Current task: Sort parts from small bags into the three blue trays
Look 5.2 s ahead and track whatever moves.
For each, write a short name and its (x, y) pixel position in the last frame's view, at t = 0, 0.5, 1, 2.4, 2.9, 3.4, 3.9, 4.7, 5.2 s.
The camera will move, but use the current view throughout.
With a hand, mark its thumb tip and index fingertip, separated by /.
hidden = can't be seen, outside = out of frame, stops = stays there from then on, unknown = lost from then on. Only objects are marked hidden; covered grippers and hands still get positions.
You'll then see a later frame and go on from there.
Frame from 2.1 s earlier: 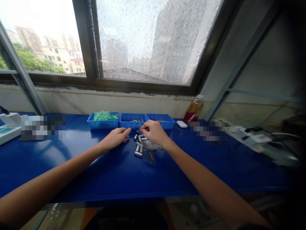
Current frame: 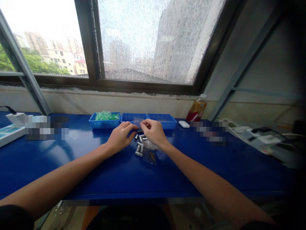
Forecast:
silver metal cylinder: hidden (135, 135) (134, 128) (135, 128) (136, 130) (134, 131) (131, 130) (135, 126) (134, 127)
left hand: (136, 132)/(137, 130) (134, 134)/(134, 135) (135, 130)/(135, 128) (136, 130)/(134, 134) (136, 130)/(135, 137) (134, 127)/(132, 139) (130, 123)/(130, 135) (137, 129)/(135, 128) (137, 129)/(136, 129)
right hand: (142, 122)/(140, 125) (145, 126)/(144, 120) (137, 128)/(138, 133) (137, 127)/(135, 129) (136, 128)/(135, 131) (135, 128)/(134, 131) (134, 132)/(131, 130) (137, 124)/(135, 124) (136, 126)/(133, 125)

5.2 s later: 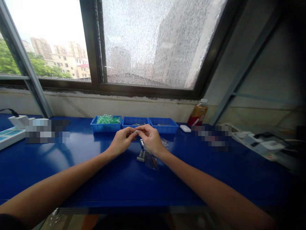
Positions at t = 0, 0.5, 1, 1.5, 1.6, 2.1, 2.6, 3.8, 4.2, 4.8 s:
silver metal cylinder: (141, 159) (141, 159) (141, 160) (133, 139) (134, 137) (137, 133) hidden hidden hidden hidden
silver metal cylinder: hidden hidden hidden hidden hidden (142, 154) (142, 154) (136, 134) (134, 133) hidden
left hand: (139, 133)/(138, 133) (138, 132)/(140, 136) (139, 163)/(138, 159) (132, 134)/(129, 142) (132, 133)/(129, 141) (136, 135)/(136, 134) (143, 149)/(140, 147) (135, 134)/(134, 135) (133, 131)/(133, 138) (142, 158)/(146, 155)
right hand: (138, 131)/(136, 129) (138, 132)/(136, 132) (149, 123)/(148, 123) (137, 142)/(135, 138) (136, 143)/(135, 138) (139, 132)/(140, 138) (145, 126)/(146, 128) (137, 133)/(138, 137) (137, 137)/(136, 133) (148, 124)/(149, 126)

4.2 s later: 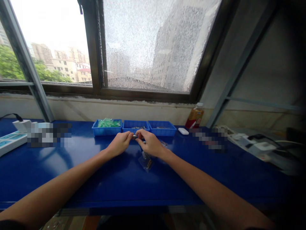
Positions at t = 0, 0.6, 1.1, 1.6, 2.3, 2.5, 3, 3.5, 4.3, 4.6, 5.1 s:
pile of clear bags of pins: (147, 162) (147, 162) (147, 162) (147, 162) (147, 162) (147, 162) (147, 162) (147, 162) (144, 157) (142, 157) (138, 157)
silver metal cylinder: hidden hidden (143, 152) (137, 145) (136, 137) (136, 138) (136, 137) hidden hidden hidden hidden
left hand: (133, 134)/(133, 141) (143, 160)/(146, 157) (143, 155)/(143, 151) (136, 145)/(136, 146) (135, 138)/(135, 140) (136, 141)/(135, 139) (136, 135)/(134, 144) (151, 150)/(149, 140) (144, 166)/(148, 149) (145, 161)/(146, 143) (141, 143)/(142, 140)
right hand: (137, 139)/(136, 136) (148, 127)/(149, 129) (146, 127)/(147, 130) (147, 128)/(147, 129) (137, 138)/(139, 140) (138, 136)/(140, 141) (139, 137)/(138, 137) (145, 125)/(146, 125) (152, 148)/(150, 142) (148, 147)/(147, 144) (147, 139)/(147, 138)

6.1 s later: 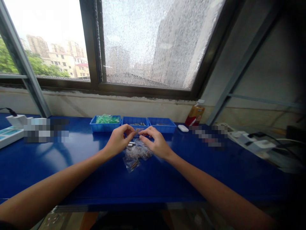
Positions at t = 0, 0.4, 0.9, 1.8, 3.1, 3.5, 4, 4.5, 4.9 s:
left hand: (136, 133)/(135, 134) (138, 132)/(138, 139) (139, 136)/(140, 135) (136, 139)/(137, 131) (137, 139)/(136, 141) (135, 137)/(134, 141) (132, 138)/(132, 141) (137, 138)/(137, 138) (135, 137)/(136, 140)

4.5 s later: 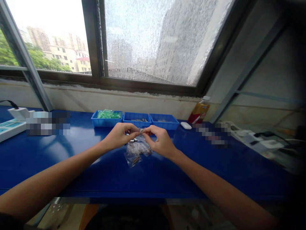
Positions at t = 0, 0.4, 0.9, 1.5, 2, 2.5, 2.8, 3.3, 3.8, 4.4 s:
left hand: (139, 133)/(139, 134) (137, 133)/(138, 136) (137, 132)/(138, 135) (140, 134)/(139, 136) (143, 130)/(140, 134) (138, 127)/(137, 127) (139, 132)/(139, 134) (136, 130)/(138, 125) (143, 128)/(139, 133) (140, 133)/(141, 129)
right hand: (144, 134)/(142, 134) (146, 135)/(143, 136) (145, 136)/(143, 135) (144, 134)/(144, 135) (150, 130)/(147, 130) (149, 133)/(147, 130) (144, 134)/(144, 133) (147, 132)/(145, 133) (148, 133)/(145, 131) (143, 135)/(143, 137)

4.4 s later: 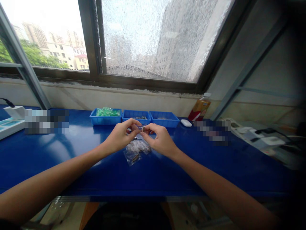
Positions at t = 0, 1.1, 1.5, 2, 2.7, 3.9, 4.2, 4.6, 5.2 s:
small clear bag with pins: (142, 129) (146, 120) (175, 112) hidden hidden hidden hidden hidden hidden
silver metal cylinder: hidden hidden (123, 138) (126, 132) (133, 130) hidden hidden hidden hidden
silver metal cylinder: hidden hidden hidden hidden hidden (127, 135) (128, 133) (132, 132) (136, 129)
left hand: (139, 130)/(140, 127) (132, 130)/(138, 125) (120, 141)/(126, 139) (124, 133)/(124, 134) (133, 129)/(136, 123) (124, 135)/(126, 134) (126, 133)/(125, 134) (132, 128)/(130, 135) (134, 129)/(132, 133)
right hand: (142, 133)/(142, 134) (151, 122)/(151, 125) (174, 110)/(174, 111) (172, 113)/(173, 111) (137, 137)/(136, 131) (147, 118)/(149, 119) (145, 123)/(147, 120) (135, 136)/(134, 132) (136, 134)/(136, 129)

